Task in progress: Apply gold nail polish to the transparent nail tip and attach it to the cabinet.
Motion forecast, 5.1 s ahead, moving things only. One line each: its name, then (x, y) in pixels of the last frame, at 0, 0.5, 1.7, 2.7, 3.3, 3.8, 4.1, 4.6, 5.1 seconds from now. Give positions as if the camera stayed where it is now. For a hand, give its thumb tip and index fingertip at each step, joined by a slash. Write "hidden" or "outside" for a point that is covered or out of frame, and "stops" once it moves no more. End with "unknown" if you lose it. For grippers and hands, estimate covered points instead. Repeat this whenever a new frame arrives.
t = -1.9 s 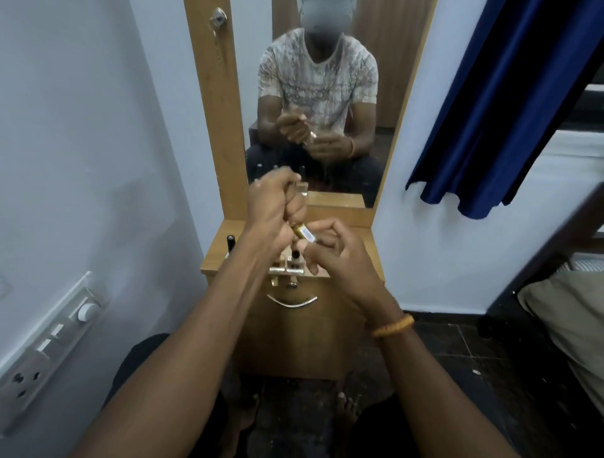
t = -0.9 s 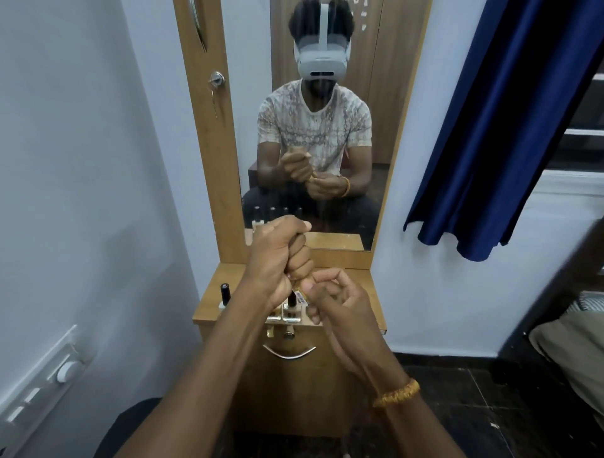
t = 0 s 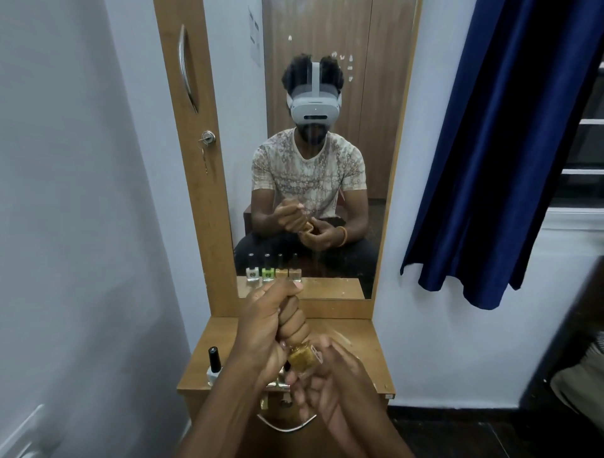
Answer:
gold nail polish bottle: (303, 357) (300, 376) (367, 328) (309, 337) stops
black brush cap of the gold polish: hidden hidden (285, 312) (299, 311) (351, 339) (403, 331) (411, 330) (412, 338) (388, 354)
transparent nail tip stick: (342, 337) (342, 337) (342, 337) (342, 337) (342, 337) (342, 337) (344, 345) (349, 360) (355, 376)
left hand: (302, 288)/(276, 307) (298, 292)/(275, 311) (275, 300)/(266, 289) (303, 304)/(300, 281) (364, 343)/(357, 271) (329, 318)/(339, 293) (335, 346)/(348, 340) (336, 358)/(357, 348) (342, 359)/(353, 343)
right hand: (313, 338)/(297, 351) (296, 348)/(294, 357) (362, 334)/(387, 308) (307, 341)/(316, 335) (358, 328)/(351, 319) (411, 317)/(405, 325) (422, 316)/(411, 329) (421, 324)/(410, 337) (386, 346)/(389, 346)

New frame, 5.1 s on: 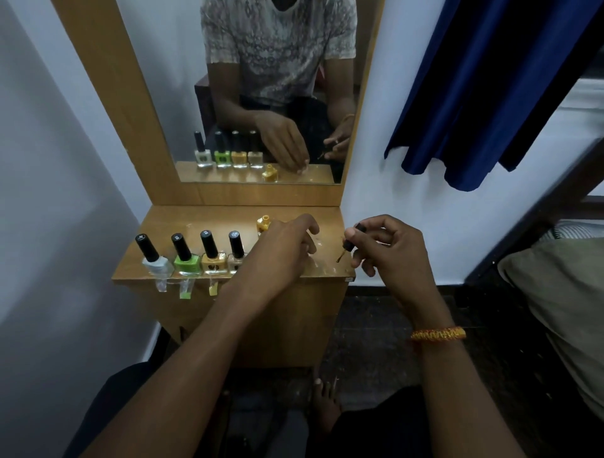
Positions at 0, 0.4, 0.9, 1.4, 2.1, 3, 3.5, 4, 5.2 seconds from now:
black brush cap of the gold polish: (353, 239) (339, 242) (330, 247) (328, 252) (327, 250) (336, 247) (327, 254) (332, 246) (339, 216)
left hand: (302, 245)/(316, 229) (303, 245)/(314, 239) (303, 246)/(313, 243) (305, 244)/(312, 241) (304, 240)/(310, 239) (303, 242)/(311, 240) (305, 241)/(312, 241) (303, 241)/(310, 240) (287, 223)/(261, 211)
right hand: (352, 231)/(355, 231) (342, 238)/(342, 231) (332, 246)/(328, 234) (329, 252)/(324, 243) (327, 251)/(322, 242) (334, 245)/(331, 239) (324, 253)/(321, 247) (332, 246)/(328, 240) (347, 214)/(345, 207)

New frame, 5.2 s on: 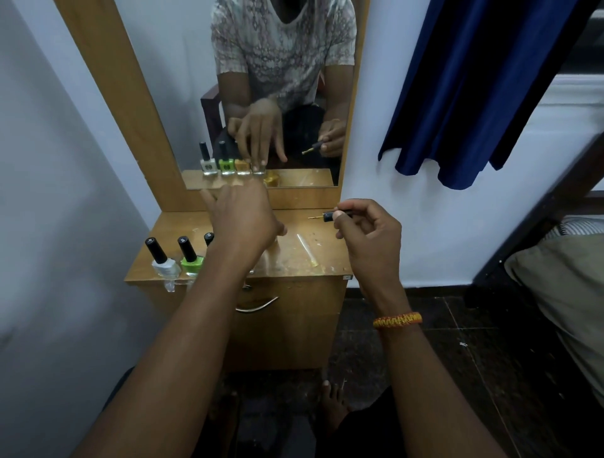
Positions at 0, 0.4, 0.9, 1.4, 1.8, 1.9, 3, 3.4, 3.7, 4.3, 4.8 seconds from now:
gold nail polish bottle: hidden hidden hidden (294, 194) (316, 228) (311, 231) (271, 233) (276, 236) (284, 243) (292, 246) (287, 253)
black brush cap of the gold polish: (334, 216) (334, 214) (341, 211) (359, 205) (381, 198) (380, 191) (306, 213) (297, 220) (306, 225) (315, 239) (310, 246)
left hand: (286, 225)/(260, 214) (283, 234)/(270, 221) (273, 224)/(275, 218) (308, 198)/(289, 167) (340, 241)/(305, 200) (332, 242)/(295, 207) (292, 248)/(259, 217) (297, 250)/(270, 223) (299, 253)/(279, 237) (304, 259)/(281, 246) (299, 261)/(277, 247)
right hand: (341, 214)/(340, 207) (340, 213)/(340, 206) (345, 210)/(346, 202) (363, 205)/(368, 193) (385, 202)/(395, 190) (388, 194)/(396, 182) (311, 217)/(312, 192) (299, 226)/(296, 199) (309, 233)/(305, 212) (301, 220)/(321, 239) (296, 257)/(299, 250)

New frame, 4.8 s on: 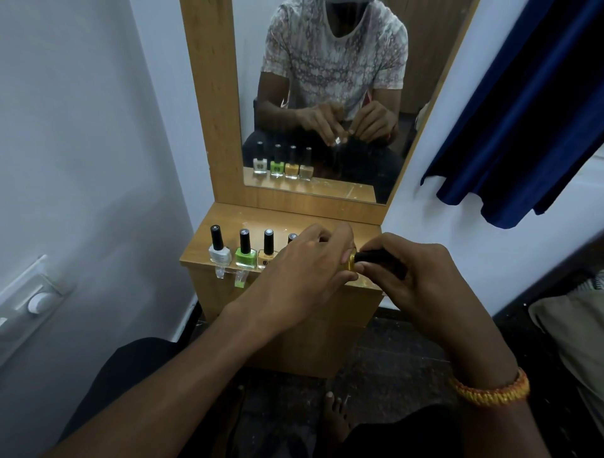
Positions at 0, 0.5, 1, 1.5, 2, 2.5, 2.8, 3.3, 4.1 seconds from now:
gold nail polish bottle: (351, 261) (362, 264) (354, 253) (390, 237) (404, 239) (371, 267) (354, 273) (345, 275) (340, 269)
black brush cap of the gold polish: (372, 258) (381, 261) (382, 245) (424, 228) (434, 234) (394, 252) (370, 260) (352, 258) (345, 254)
transparent nail tip stick: hidden hidden hidden hidden (357, 270) (344, 284) (340, 280) (337, 283) (335, 283)
left hand: (358, 270)/(345, 254) (370, 277)/(357, 262) (366, 267)/(343, 253) (392, 255)/(373, 228) (337, 252)/(355, 240) (326, 270)/(346, 266) (331, 274)/(343, 259) (336, 271)/(341, 253) (298, 236)/(322, 220)
right hand: (358, 266)/(359, 260) (371, 235)/(376, 274) (368, 252)/(369, 244) (409, 224)/(411, 231) (421, 228)/(422, 229) (381, 255)/(382, 255) (358, 267)/(359, 264) (343, 269)/(357, 272) (339, 279)/(335, 259)

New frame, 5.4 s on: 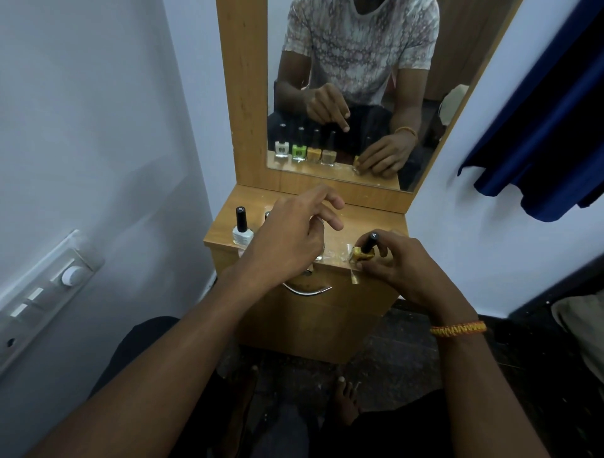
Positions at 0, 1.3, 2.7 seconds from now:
gold nail polish bottle: (361, 255) (350, 255) (338, 252)
black brush cap of the gold polish: (370, 242) (356, 242) (344, 234)
transparent nail tip stick: (352, 265) (337, 265) (331, 268)
left hand: (317, 219)/(341, 206) (308, 217)/(332, 205) (308, 206)/(324, 192)
right hand: (359, 261)/(356, 247) (347, 262)/(347, 247) (342, 257)/(344, 226)

